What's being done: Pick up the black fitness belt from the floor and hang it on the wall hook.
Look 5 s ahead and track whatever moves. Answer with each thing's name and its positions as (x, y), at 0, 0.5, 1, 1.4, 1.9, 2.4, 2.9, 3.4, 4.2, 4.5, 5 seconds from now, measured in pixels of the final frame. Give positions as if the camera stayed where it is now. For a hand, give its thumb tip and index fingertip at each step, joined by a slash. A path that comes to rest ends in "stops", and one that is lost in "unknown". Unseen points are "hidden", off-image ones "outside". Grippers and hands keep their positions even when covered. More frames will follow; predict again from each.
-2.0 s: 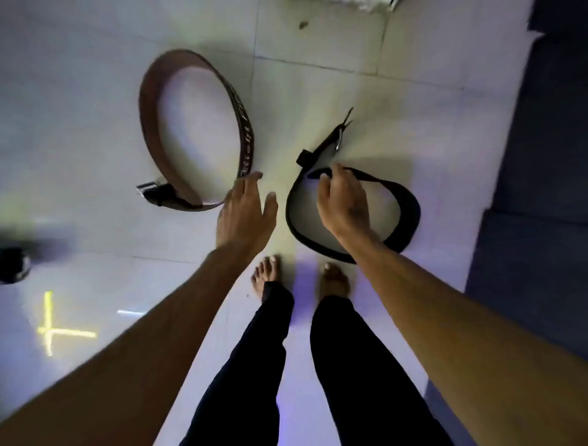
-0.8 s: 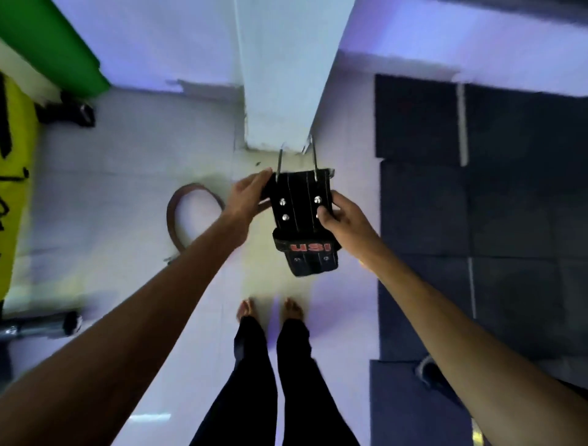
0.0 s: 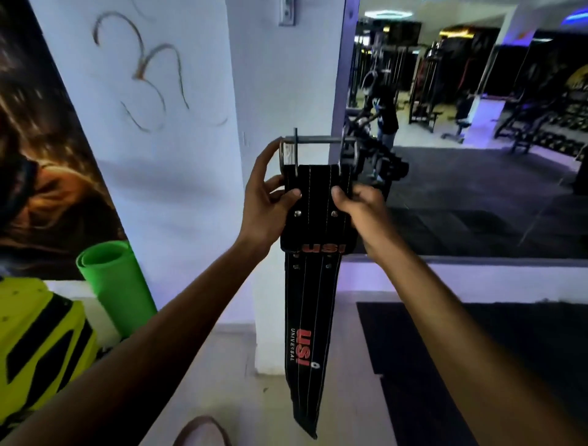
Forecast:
black USI fitness belt: (311, 299) (318, 181) (314, 108) (305, 116) (310, 114) (308, 129) (311, 130) (322, 127) (309, 153) (312, 156) (317, 172)
left hand: (293, 197)/(279, 144) outside outside outside outside outside outside (285, 142)/(290, 123) (283, 174)/(285, 162) (285, 233)/(287, 225) outside
right hand: (330, 191)/(325, 194) (335, 29)/(337, 11) (318, 30)/(329, 17) (289, 186)/(295, 180) (308, 118)/(313, 111) (352, 113)/(352, 83) outside outside outside outside outside

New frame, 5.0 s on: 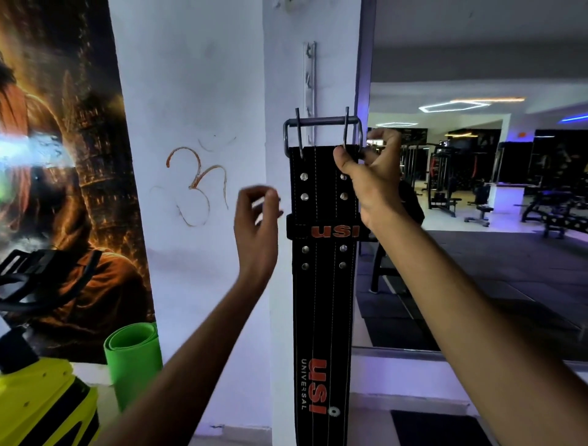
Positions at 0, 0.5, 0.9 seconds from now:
black USI fitness belt: (322, 313) (333, 319) (341, 304)
left hand: (271, 193)/(275, 195) (311, 164)/(302, 141) (321, 164)/(318, 144)
right hand: (340, 154)/(367, 138) (343, 155)/(349, 139) (355, 158)/(363, 150)

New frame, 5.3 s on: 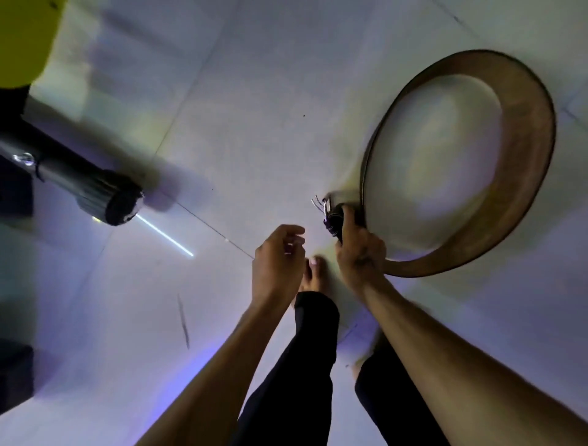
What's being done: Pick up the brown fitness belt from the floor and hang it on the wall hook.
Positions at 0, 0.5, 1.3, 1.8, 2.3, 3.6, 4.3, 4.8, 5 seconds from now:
brown and black Rishi Fitness belt: (519, 120) (517, 161) hidden hidden hidden hidden hidden hidden hidden
left hand: (293, 250)/(307, 231) (365, 254)/(335, 203) unknown
right hand: (344, 242)/(349, 209) (379, 259)/(401, 198) unknown

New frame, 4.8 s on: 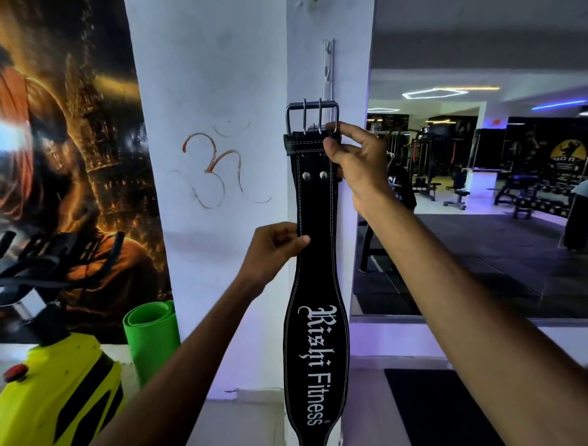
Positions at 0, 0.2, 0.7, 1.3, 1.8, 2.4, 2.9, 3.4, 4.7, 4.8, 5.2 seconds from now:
brown and black Rishi Fitness belt: (316, 322) (314, 318) (319, 330) (330, 348) (330, 335) (343, 325) (369, 280) (334, 215) (326, 187) stops
left hand: (307, 242)/(310, 238) (308, 303)/(310, 299) (320, 310)/(316, 287) (306, 158)/(308, 134) (312, 166)/(314, 152) (328, 165)/(329, 150) (354, 146)/(356, 132) (331, 121)/(324, 103) (324, 86)/(313, 78) (323, 87)/(311, 78) (322, 80)/(317, 88)
right hand: (325, 146)/(328, 131) (329, 136)/(331, 120) (334, 147)/(339, 130) (336, 165)/(352, 140) (341, 168)/(335, 146) (354, 155)/(352, 145) (372, 133)/(370, 130) (342, 111)/(341, 111) (328, 80)/(330, 82) (328, 82)/(331, 82) (329, 81)/(340, 77)

